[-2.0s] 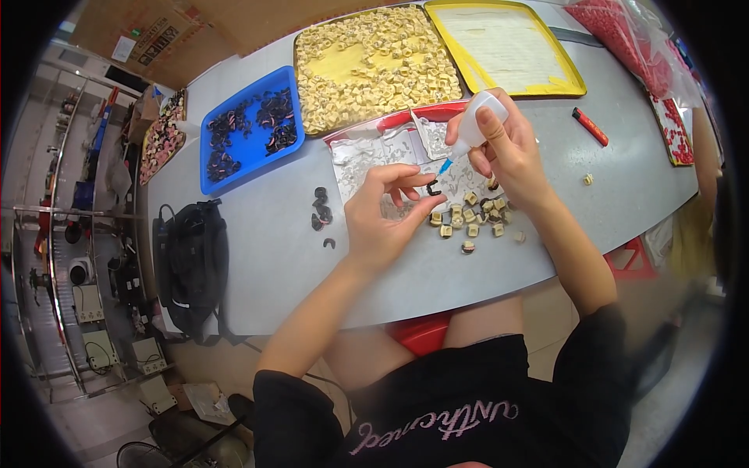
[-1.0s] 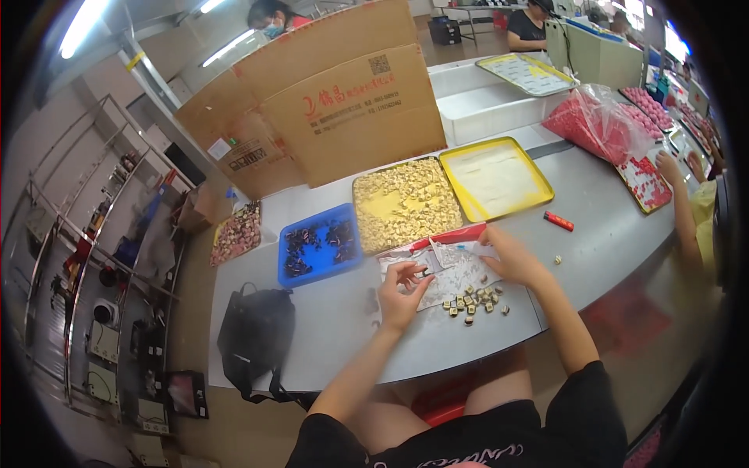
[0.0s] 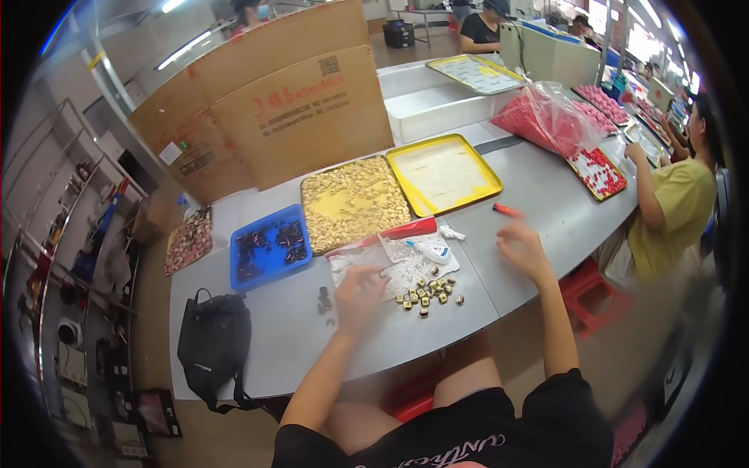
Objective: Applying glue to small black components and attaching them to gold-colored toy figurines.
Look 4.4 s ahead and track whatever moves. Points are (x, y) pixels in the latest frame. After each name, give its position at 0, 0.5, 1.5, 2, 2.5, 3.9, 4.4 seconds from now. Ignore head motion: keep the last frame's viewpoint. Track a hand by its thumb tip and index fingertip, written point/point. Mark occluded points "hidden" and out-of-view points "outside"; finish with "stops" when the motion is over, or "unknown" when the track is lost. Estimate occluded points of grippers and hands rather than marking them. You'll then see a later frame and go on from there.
small black C-shaped component: (384, 274) (383, 271) (372, 265) (372, 269) (382, 277) (388, 287) (388, 289)
small gold toy figurine: (473, 230) (429, 211) (374, 259) (374, 266) (383, 274) (389, 284) (389, 286)
left hand: (386, 280)/(372, 270) (389, 277)/(376, 268) (378, 270)/(363, 261) (378, 274)/(355, 265) (387, 280)/(363, 274) (392, 292)/(383, 279) (394, 294)/(383, 281)
right hand: (502, 245)/(503, 237) (433, 217)/(430, 204) (387, 263)/(379, 253) (387, 267)/(380, 260) (386, 272)/(394, 254) (394, 284)/(389, 291) (394, 287)/(387, 292)

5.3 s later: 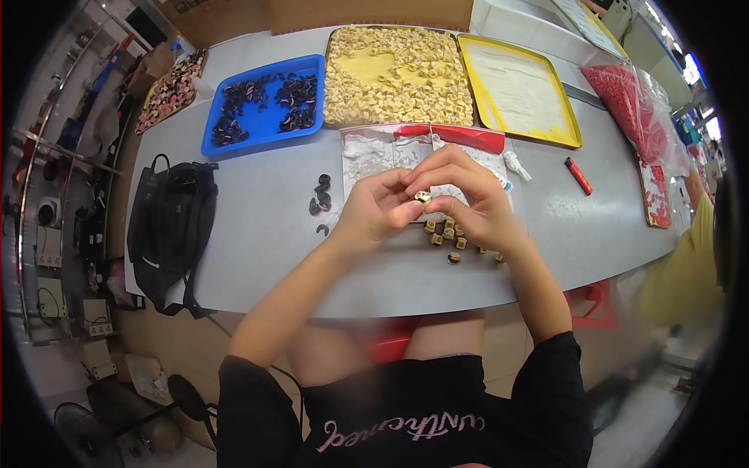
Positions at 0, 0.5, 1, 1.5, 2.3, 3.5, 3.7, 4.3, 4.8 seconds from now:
small gold toy figurine: (423, 197) (418, 202) (419, 203) (417, 204) (401, 197) (509, 196) hidden hidden hidden
bunch of assembled gold and black figurines: (449, 235) (449, 235) (449, 235) (449, 235) (449, 235) (449, 235) (449, 235) (462, 244) (448, 240)
left hand: (420, 204)/(426, 182) (410, 207)/(427, 189) (412, 207)/(430, 192) (410, 208)/(430, 193) (398, 197)/(413, 192) (384, 161)/(408, 169) (373, 157)/(398, 163) (390, 174)/(412, 179) (404, 181)/(423, 188)
right hand: (428, 208)/(419, 193) (424, 209)/(418, 195) (425, 208)/(421, 195) (424, 210)/(420, 196) (412, 210)/(407, 195) (521, 183)/(501, 174) (531, 207)/(518, 200) (437, 251)/(490, 198) (415, 242)/(468, 195)

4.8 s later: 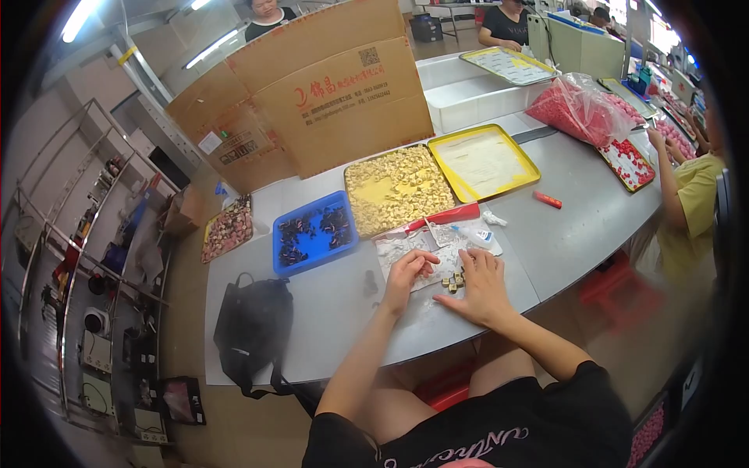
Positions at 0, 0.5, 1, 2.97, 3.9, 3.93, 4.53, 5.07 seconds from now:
bunch of assembled gold and black figurines: (454, 281) (457, 278) (472, 278) (484, 283) (479, 279) (478, 279) (481, 266) (482, 165)
left hand: (420, 260)/(434, 260) (426, 262)/(436, 264) (425, 265)/(435, 267) (439, 276)/(441, 276) stops
right hand: (441, 298)/(466, 253) (447, 280)/(457, 260) (467, 291)/(467, 272) (475, 298)/(474, 284) (473, 291)/(477, 284) (473, 292)/(477, 284) (472, 268)/(473, 263) (476, 161)/(482, 159)

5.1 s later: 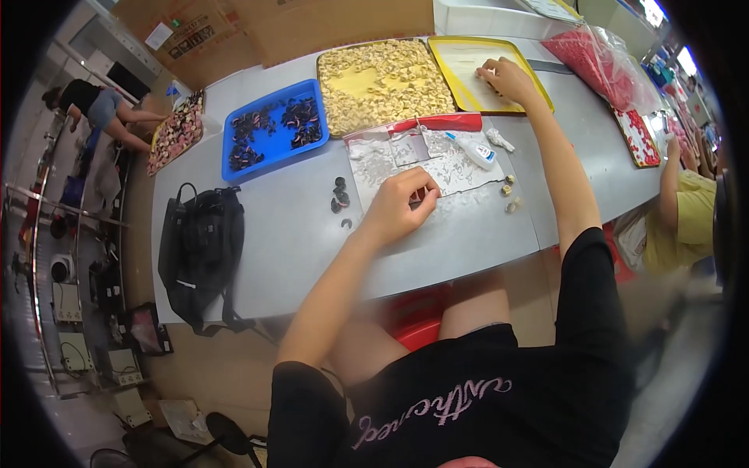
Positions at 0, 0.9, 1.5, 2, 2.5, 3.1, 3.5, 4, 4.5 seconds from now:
bunch of assembled gold and black figurines: (488, 77) (493, 83) (493, 83) (493, 83) (500, 71) (488, 78) (479, 76) (522, 7) outside
yellow tray with white lining: (488, 75) (488, 75) (488, 75) (499, 74) (501, 67) (526, 72) (526, 75) (572, 33) outside
left hand: (433, 194)/(432, 196) (438, 196)/(433, 196) (440, 199)/(434, 198) (445, 196)/(439, 194) (438, 196)/(433, 195) (440, 195)/(434, 196) (439, 196)/(432, 197) (435, 199)/(431, 198) (449, 113)/(450, 106)
right hand: (480, 71)/(486, 72) (501, 186)/(511, 184) (499, 72)/(511, 80) (550, 90)/(560, 95) (560, 76)/(554, 90) (583, 82)/(578, 96) (584, 93)/(577, 106) (623, 56)/(624, 66) (619, 14)/(616, 17)

